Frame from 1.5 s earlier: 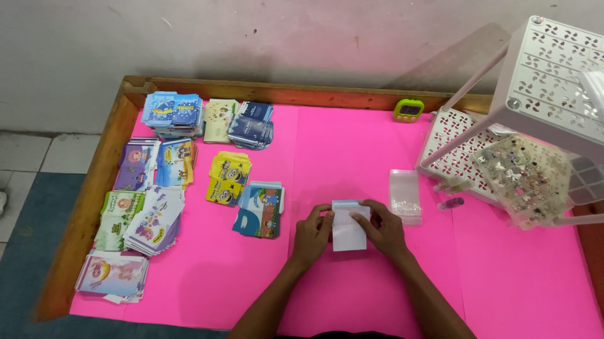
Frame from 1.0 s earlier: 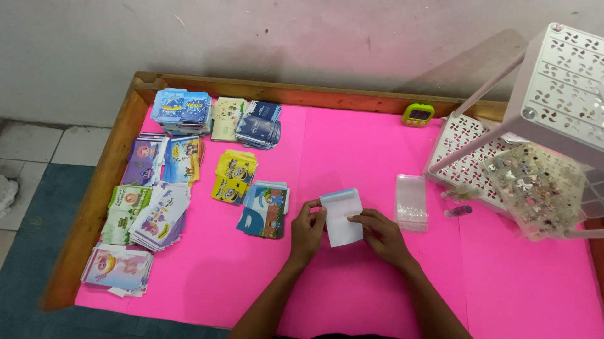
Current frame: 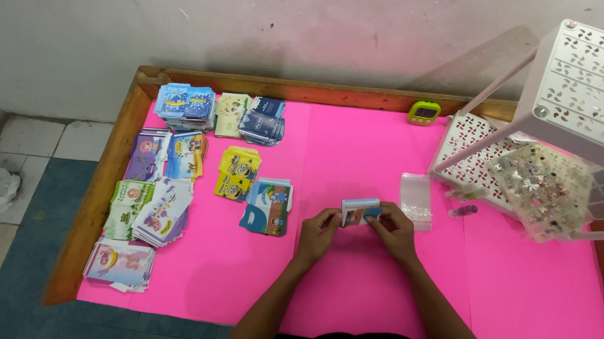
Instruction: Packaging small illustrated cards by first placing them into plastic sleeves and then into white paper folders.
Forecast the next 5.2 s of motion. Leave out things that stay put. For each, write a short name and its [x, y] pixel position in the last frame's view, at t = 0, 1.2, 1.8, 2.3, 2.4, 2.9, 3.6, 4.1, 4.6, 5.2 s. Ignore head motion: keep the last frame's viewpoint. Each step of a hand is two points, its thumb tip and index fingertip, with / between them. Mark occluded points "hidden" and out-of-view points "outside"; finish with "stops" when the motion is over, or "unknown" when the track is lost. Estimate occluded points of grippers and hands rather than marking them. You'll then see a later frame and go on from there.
blue cartoon paper folder: [361, 212] [361, 214] [361, 211] [364, 211] [364, 211] [358, 210] [349, 225] [344, 233] [354, 216] [353, 245]
left hand: [339, 215]/[346, 215] [348, 218]/[350, 214] [355, 227]/[352, 223] [353, 225]/[349, 233] [354, 225]/[350, 233] [349, 224]/[348, 233] [352, 218]/[348, 211] [342, 214]/[341, 215] [372, 244]/[364, 227] [349, 218]/[346, 222]
right hand: [367, 221]/[371, 219] [364, 230]/[382, 200] [362, 235]/[383, 197] [357, 230]/[378, 202] [358, 230]/[380, 202] [383, 219]/[408, 194] [353, 222]/[350, 218] [360, 228]/[360, 234] [361, 212]/[352, 217] [357, 228]/[354, 236]

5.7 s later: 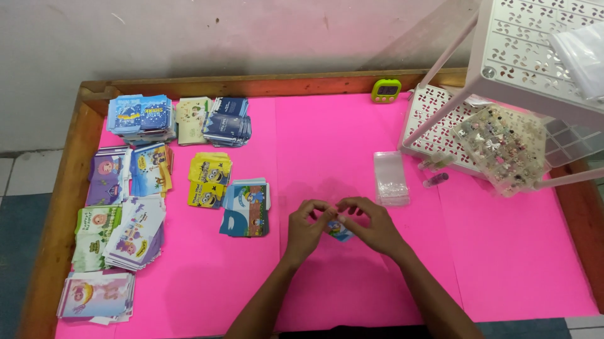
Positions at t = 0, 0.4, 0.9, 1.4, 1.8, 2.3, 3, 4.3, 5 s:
blue cartoon paper folder: [339, 229] [342, 220] [331, 232] [330, 233] [332, 220] [336, 233] [335, 218] [341, 221] [349, 220]
left hand: [333, 209]/[330, 212] [330, 214]/[329, 213] [330, 212]/[330, 211] [325, 209]/[325, 212] [321, 204]/[323, 205] [330, 212]/[327, 211] [320, 203]/[319, 205] [337, 217]/[330, 204] [346, 219]/[346, 207]
right hand: [342, 219]/[340, 207] [343, 208]/[342, 207] [344, 218]/[338, 220] [341, 219]/[342, 224] [337, 221]/[340, 219] [336, 221]/[330, 215] [329, 237]/[335, 209] [389, 189]/[393, 183] [387, 187]/[387, 185]

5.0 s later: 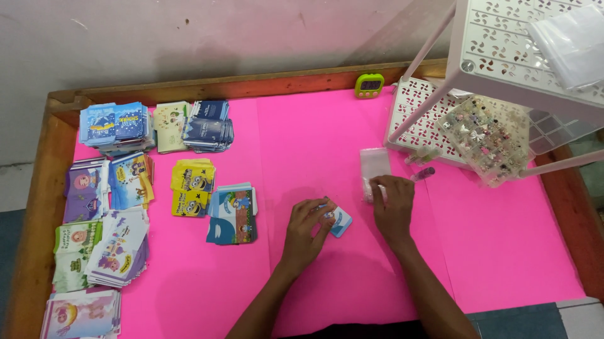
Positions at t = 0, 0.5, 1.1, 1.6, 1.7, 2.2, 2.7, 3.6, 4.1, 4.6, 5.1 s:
blue cartoon paper folder: [337, 219] [329, 216] [330, 214] [323, 220] [321, 222] [321, 226] [315, 214] [325, 207] [324, 207] [320, 203] [320, 203]
clear plastic sleeve: [376, 172] [294, 199] [286, 201] [289, 211] [289, 210] [303, 204] [303, 206] [327, 209] stops
left hand: [334, 218]/[333, 206] [297, 204]/[296, 190] [286, 201]/[285, 188] [292, 204]/[291, 190] [292, 205]/[291, 191] [308, 212]/[301, 193] [304, 209]/[292, 190] [315, 212]/[307, 202] [319, 215]/[314, 210] [309, 210]/[308, 204] [313, 212]/[311, 209]
right hand: [373, 183]/[373, 181] [339, 203]/[343, 193] [326, 224]/[334, 199] [328, 220]/[326, 211] [326, 222]/[325, 212] [327, 224]/[325, 213] [325, 225]/[324, 216] [335, 217]/[335, 212] [332, 223]/[334, 209] [333, 220]/[334, 213] [336, 219]/[337, 214]

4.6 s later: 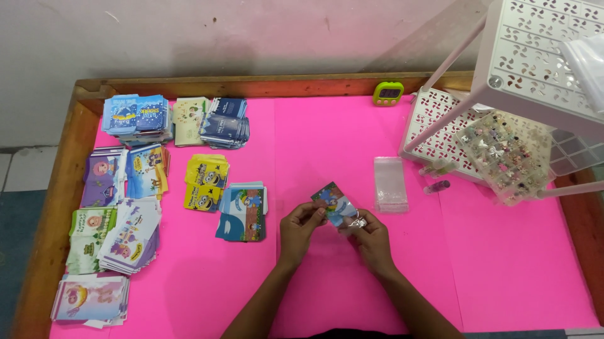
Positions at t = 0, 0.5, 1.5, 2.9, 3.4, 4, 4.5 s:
clear plastic sleeve: [342, 212] [343, 212] [345, 210] [336, 201] [333, 202] [340, 197] [341, 189]
left hand: [323, 210]/[322, 204] [327, 213]/[325, 209] [326, 212]/[320, 201] [328, 214]/[325, 213] [324, 210]/[325, 208] [331, 217]/[326, 201] [333, 217]/[326, 199]

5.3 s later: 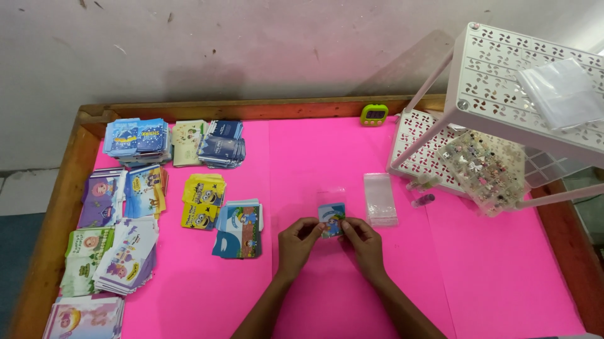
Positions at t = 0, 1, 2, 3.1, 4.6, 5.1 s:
blue cartoon paper folder: [331, 219] [331, 214] [334, 233] [337, 230] [330, 213] [323, 205]
clear plastic sleeve: [331, 212] [330, 207] [333, 226] [336, 225] [331, 206] [323, 198]
right hand: [344, 225]/[340, 222] [336, 237]/[338, 221] [349, 226]/[338, 219] [349, 223]/[343, 222] [336, 230]/[336, 227] [338, 225]/[339, 216]

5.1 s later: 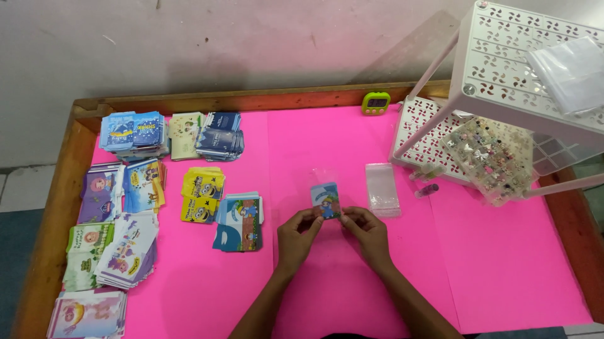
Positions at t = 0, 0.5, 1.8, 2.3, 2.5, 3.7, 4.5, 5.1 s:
blue cartoon paper folder: [326, 201] [322, 171] stops
clear plastic sleeve: [325, 193] [321, 165] stops
blue cartoon paper folder: [238, 224] [238, 224] [238, 224] [238, 224] [233, 219] [328, 242] [322, 221] [320, 219]
small purple tube: [427, 190] [427, 190] [427, 190] [427, 190] [427, 190] [427, 190] [367, 226] [359, 233]
left hand: [323, 220]/[318, 213] [310, 211]/[308, 204] [307, 214]/[304, 205] [261, 226]/[245, 217] [253, 222]/[247, 217] [323, 223]/[321, 212] [323, 234]/[330, 221] [323, 235]/[329, 230]
right hand: [341, 220]/[342, 212] [334, 185]/[336, 182] [314, 201]/[317, 183] [321, 243]/[322, 226] [321, 244]/[321, 226] [412, 204]/[422, 199] [362, 234]/[367, 221] [352, 234]/[355, 227]

